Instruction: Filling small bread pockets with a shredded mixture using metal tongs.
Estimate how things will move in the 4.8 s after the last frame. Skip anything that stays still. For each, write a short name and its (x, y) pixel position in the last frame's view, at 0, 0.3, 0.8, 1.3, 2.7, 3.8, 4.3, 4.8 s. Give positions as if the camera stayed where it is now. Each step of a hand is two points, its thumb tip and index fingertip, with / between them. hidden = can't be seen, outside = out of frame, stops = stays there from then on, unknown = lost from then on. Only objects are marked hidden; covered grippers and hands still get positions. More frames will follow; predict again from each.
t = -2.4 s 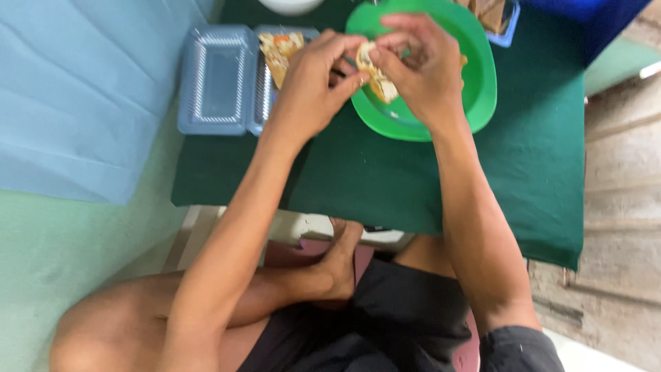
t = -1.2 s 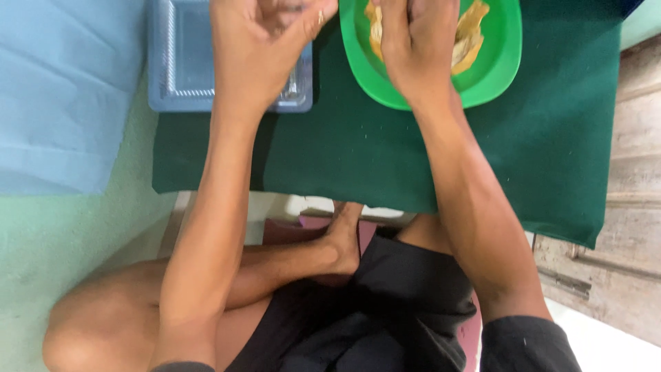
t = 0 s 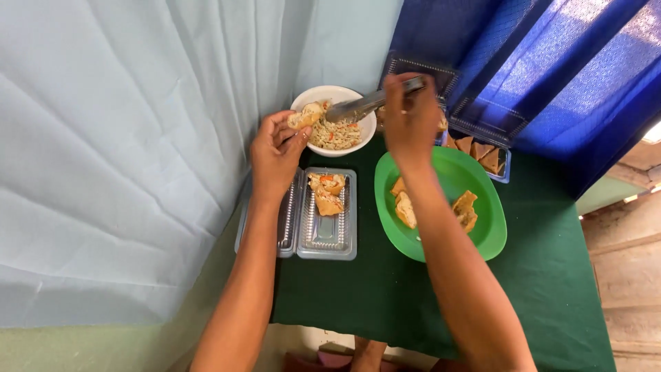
metal tongs: (370, 101) (348, 120) (364, 105) (385, 100) (397, 111) (390, 116) (389, 121) (368, 118)
left hand: (312, 129)/(295, 114) (309, 128)/(295, 115) (310, 129)/(294, 116) (310, 128)/(295, 118) (311, 132)/(295, 119) (310, 121)/(298, 110) (309, 113)/(296, 101) (308, 115)/(294, 101)
right hand: (392, 81)/(396, 79) (348, 119)/(362, 103) (376, 101)/(386, 95) (403, 83)/(415, 81) (410, 108)/(421, 106) (404, 113)/(416, 113) (397, 119)/(411, 117) (382, 115)/(398, 111)

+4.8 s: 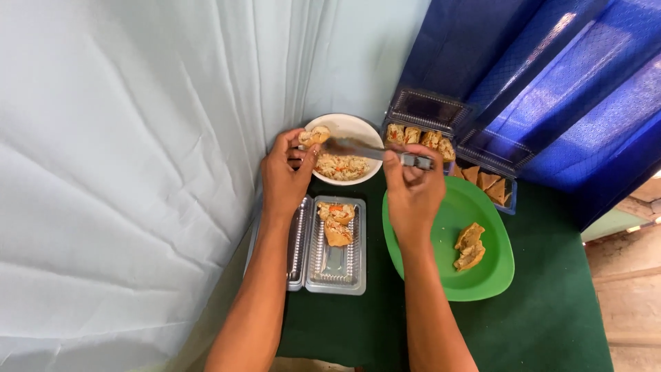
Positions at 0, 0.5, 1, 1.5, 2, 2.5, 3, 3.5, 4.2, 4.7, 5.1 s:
metal tongs: (378, 153) (389, 161) (383, 148) (387, 136) (387, 147) (399, 153) (402, 166) (403, 166) (411, 156) (403, 159) (401, 166)
golden bread pocket: (314, 135) (314, 138) (314, 139) (315, 140) (316, 141) (316, 144) (320, 147) (319, 148) (320, 147) (321, 149) (317, 145)
left hand: (316, 147)/(303, 132) (319, 149)/(304, 135) (317, 149)/(303, 135) (317, 148)/(303, 134) (315, 150)/(302, 137) (318, 155)/(304, 140) (318, 162)/(310, 141) (318, 163)/(311, 139) (320, 161)/(310, 135) (328, 165)/(315, 145) (321, 158)/(305, 138)
right hand: (392, 152)/(408, 146) (401, 155)/(417, 150) (387, 151)/(404, 143) (403, 118)/(414, 116) (404, 139)/(412, 133) (415, 157)/(427, 147) (415, 166)/(431, 161) (420, 163)/(433, 162) (441, 156)/(452, 157) (436, 158)/(450, 158) (421, 161)/(438, 160)

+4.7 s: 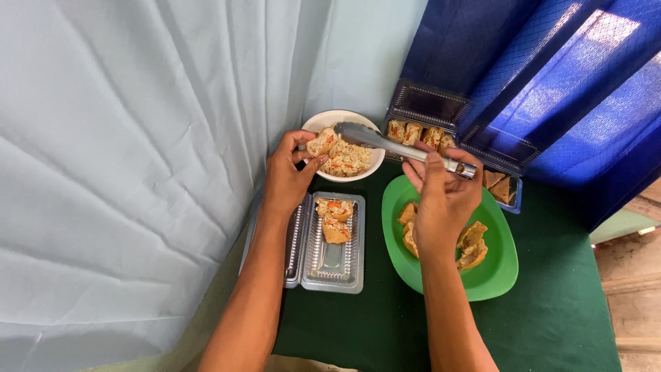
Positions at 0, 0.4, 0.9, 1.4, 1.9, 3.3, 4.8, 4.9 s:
metal tongs: (403, 151) (400, 158) (410, 153) (390, 154) (404, 165) (407, 160) (415, 162) (413, 162)
golden bread pocket: (321, 143) (317, 138) (316, 139) (319, 149) (312, 136) (329, 155) (321, 142) (320, 142)
left hand: (328, 158)/(315, 138) (321, 151)/(305, 131) (320, 153)/(305, 128) (326, 160)/(314, 129) (319, 150)/(302, 124) (331, 170)/(325, 130) (323, 159)/(313, 129) (323, 158)/(312, 128)
right hand: (436, 150)/(450, 150) (421, 153)/(438, 152) (439, 154)/(453, 153) (420, 156)/(435, 156) (418, 162)/(438, 159) (443, 162)/(458, 160) (437, 162)/(456, 161) (432, 162)/(450, 162)

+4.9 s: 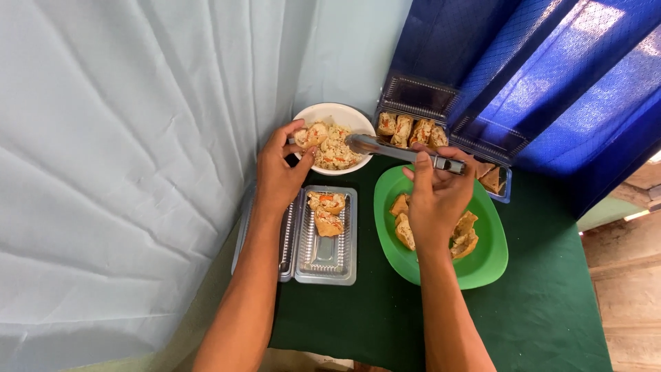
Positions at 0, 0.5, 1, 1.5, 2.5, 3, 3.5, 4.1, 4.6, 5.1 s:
metal tongs: (404, 154) (399, 153) (412, 147) (400, 150) (388, 127) (397, 109) (387, 120) (387, 102) (388, 128) (393, 108)
left hand: (314, 151)/(302, 121) (318, 151)/(306, 121) (316, 153)/(308, 119) (318, 155)/(308, 115) (313, 144)/(293, 112) (308, 141)/(290, 112) (309, 141)/(289, 112) (313, 148)/(299, 115) (308, 144)/(291, 113) (311, 150)/(299, 110)
right hand: (423, 154)/(441, 153) (411, 151)/(425, 151) (448, 150)/(460, 150) (432, 148)/(446, 146) (403, 116)/(420, 111) (414, 97)/(424, 87) (403, 110)/(413, 101) (420, 86)/(432, 76) (407, 116)/(417, 109) (422, 94)/(438, 79)

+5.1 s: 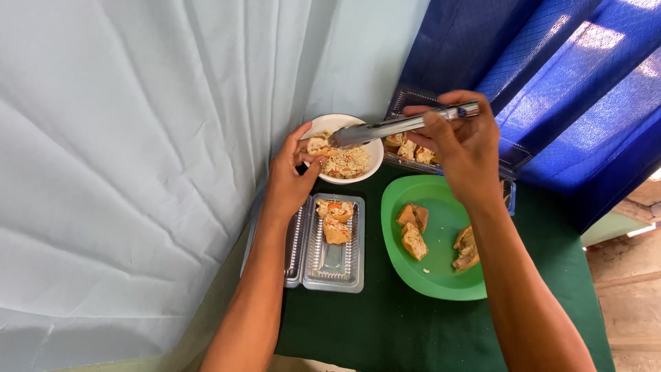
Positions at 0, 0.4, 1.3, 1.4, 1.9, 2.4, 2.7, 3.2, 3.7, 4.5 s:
metal tongs: (403, 124) (390, 123) (426, 126) (417, 127) (417, 134) (400, 147) (421, 133) (395, 138) (403, 129) (413, 125)
right hand: (432, 112)/(447, 98) (408, 118)/(424, 94) (460, 117)/(471, 111) (453, 119)/(465, 113) (453, 130)/(467, 126) (415, 138)/(428, 132) (453, 126)/(464, 120) (415, 135)/(430, 117) (424, 127)/(438, 106) (435, 120)/(451, 101)

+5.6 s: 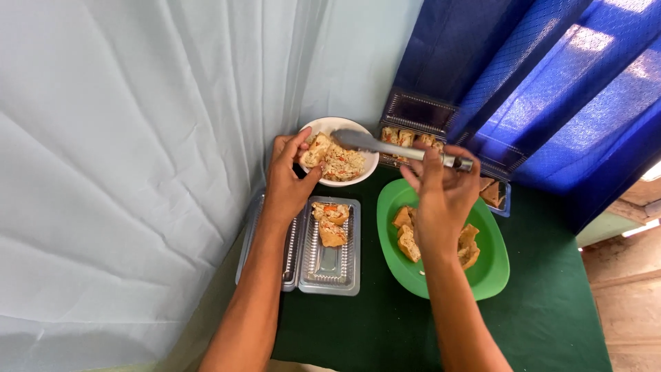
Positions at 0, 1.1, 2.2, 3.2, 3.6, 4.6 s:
metal tongs: (401, 151) (417, 168) (392, 172) (412, 162) (396, 173) (414, 148)
left hand: (321, 167)/(310, 128) (330, 177)/(316, 136) (339, 178)/(318, 135) (332, 172)/(306, 136) (336, 173)/(312, 135) (308, 167)/(298, 132)
right hand: (433, 150)/(447, 149) (455, 167)/(469, 163) (415, 174)/(433, 169) (441, 165)/(461, 162) (418, 175)/(438, 168) (431, 144)/(453, 136)

